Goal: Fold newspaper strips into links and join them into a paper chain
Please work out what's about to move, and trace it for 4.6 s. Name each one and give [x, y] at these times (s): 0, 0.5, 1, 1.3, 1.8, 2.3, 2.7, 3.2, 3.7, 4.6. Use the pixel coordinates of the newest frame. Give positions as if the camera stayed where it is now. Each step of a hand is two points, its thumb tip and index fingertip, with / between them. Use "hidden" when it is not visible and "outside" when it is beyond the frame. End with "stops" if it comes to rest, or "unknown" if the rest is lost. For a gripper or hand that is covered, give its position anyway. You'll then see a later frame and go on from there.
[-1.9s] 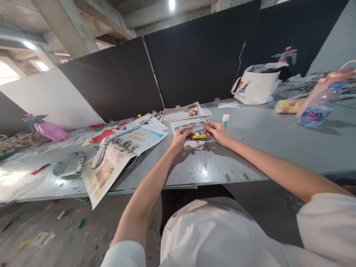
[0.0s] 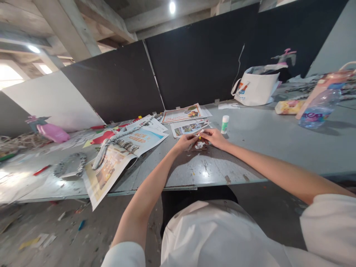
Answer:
folded newspaper strip: [197, 135] [197, 136] [199, 137] [202, 131] [202, 131] [200, 124] [204, 129] [196, 136] stops
right hand: [198, 133]/[201, 140] [198, 133]/[204, 141] [200, 131]/[204, 138] [205, 124]/[206, 129] [203, 127]/[205, 132] [208, 121]/[206, 125] [199, 131]/[198, 136] [200, 137]/[193, 136] [199, 134]/[197, 137] [198, 133]/[204, 141]

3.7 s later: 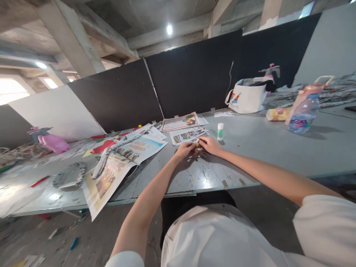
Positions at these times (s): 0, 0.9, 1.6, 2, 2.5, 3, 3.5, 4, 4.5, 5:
left hand: [199, 142]/[196, 149] [197, 145]/[195, 150] [193, 141]/[195, 143] [193, 139]/[193, 139] [194, 139]/[195, 140] [195, 140]/[195, 142] [196, 141]/[197, 144] [194, 140]/[195, 141] stops
right hand: [197, 141]/[195, 144] [196, 140]/[202, 148] [196, 138]/[203, 148] [196, 143]/[203, 150] [193, 144]/[203, 149] [194, 144]/[202, 150] [195, 144]/[201, 150] [194, 144]/[200, 149] [194, 145]/[202, 151] [196, 146]/[203, 151]

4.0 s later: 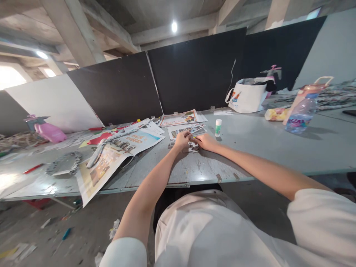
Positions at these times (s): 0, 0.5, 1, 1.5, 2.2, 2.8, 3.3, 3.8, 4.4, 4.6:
folded newspaper strip: [192, 137] [192, 137] [193, 138] [194, 137] [193, 137] [195, 130] [196, 134] [197, 130] [194, 133] [193, 133]
right hand: [191, 139]/[197, 145] [190, 140]/[198, 147] [193, 141]/[199, 147] [193, 140]/[198, 147] [191, 139]/[197, 146] [195, 136]/[193, 135] [196, 134]/[196, 136] [199, 126]/[200, 129] [195, 132]/[196, 134] [194, 132]/[196, 135]

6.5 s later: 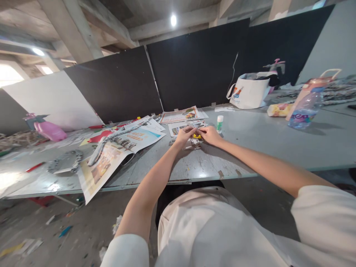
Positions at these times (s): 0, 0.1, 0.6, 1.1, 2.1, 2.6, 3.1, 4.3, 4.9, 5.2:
right hand: [195, 130]/[200, 138] [194, 130]/[200, 138] [197, 126]/[200, 134] [198, 126]/[195, 127] [198, 129]/[192, 126] [197, 129]/[192, 126] [197, 127]/[202, 132] [195, 130]/[197, 132] [195, 129]/[199, 132] [194, 130]/[200, 134]

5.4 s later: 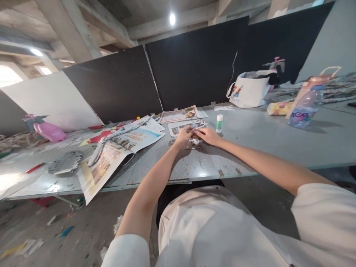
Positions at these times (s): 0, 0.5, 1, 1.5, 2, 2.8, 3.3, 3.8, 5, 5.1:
left hand: [198, 128]/[195, 132] [199, 126]/[196, 131] [198, 130]/[195, 133] [195, 131]/[193, 135] [200, 131]/[198, 129] [198, 131]/[196, 129] [196, 131]/[196, 129] [197, 130]/[196, 128] [177, 132]/[179, 130] [170, 133]/[170, 132]

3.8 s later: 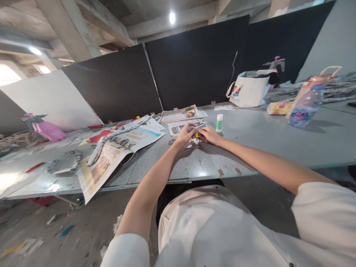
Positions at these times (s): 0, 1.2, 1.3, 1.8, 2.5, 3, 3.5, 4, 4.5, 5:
folded newspaper link: hidden hidden hidden [175, 135] [177, 129] [189, 127] [193, 129] [194, 128] [191, 125] [193, 127]
left hand: [197, 129]/[196, 127] [177, 132]/[179, 130] [170, 132]/[170, 132] [174, 141]/[175, 140] [177, 133]/[178, 130] [190, 133]/[193, 126] [196, 133]/[196, 133] [198, 132]/[196, 133] [195, 132]/[194, 135] [194, 132]/[195, 134]
right hand: [194, 128]/[200, 137] [195, 128]/[201, 138] [195, 127]/[201, 137] [195, 128]/[202, 137] [194, 128]/[202, 138] [196, 126]/[198, 133] [199, 123]/[200, 132] [197, 125]/[199, 132] [196, 126]/[201, 134] [201, 121]/[202, 129]

